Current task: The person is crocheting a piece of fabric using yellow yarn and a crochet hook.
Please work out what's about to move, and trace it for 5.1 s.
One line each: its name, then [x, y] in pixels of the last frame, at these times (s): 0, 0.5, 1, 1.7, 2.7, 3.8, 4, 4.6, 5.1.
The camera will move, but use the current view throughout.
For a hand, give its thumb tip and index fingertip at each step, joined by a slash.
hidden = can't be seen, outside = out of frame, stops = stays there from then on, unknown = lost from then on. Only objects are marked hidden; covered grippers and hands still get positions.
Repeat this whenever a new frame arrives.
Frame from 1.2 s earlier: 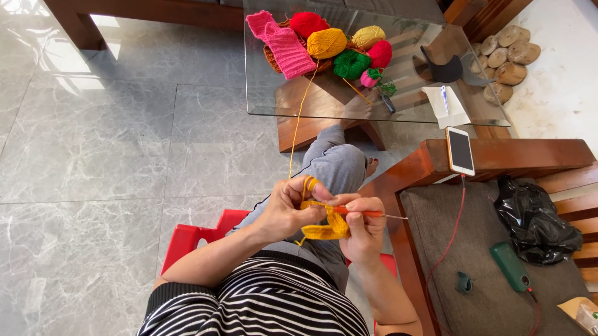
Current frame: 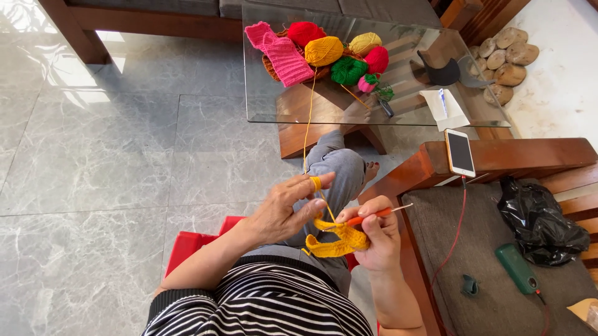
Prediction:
orange-handled crochet hook: [374, 216] [365, 226] [367, 250] [367, 247] [373, 227] [360, 249] [362, 252] [366, 256] [376, 237]
yellow crocheted piece: [340, 241] [330, 241] [328, 228] [325, 228] [327, 245] [324, 229] [332, 222] [305, 229] [321, 238]
left hand: [323, 205]/[332, 181] [334, 242]/[309, 152] [324, 224]/[309, 156] [318, 229]/[315, 156] [318, 236]/[331, 184] [330, 223]/[326, 156] [335, 220]/[334, 159] [313, 216]/[340, 186] [324, 234]/[346, 188]
right hand: [372, 215]/[367, 213] [356, 227]/[354, 223] [351, 242]/[350, 238] [348, 238]/[347, 238] [367, 228]/[360, 225] [348, 241]/[345, 234] [352, 245]/[350, 236] [359, 254]/[357, 247] [378, 241]/[369, 234]

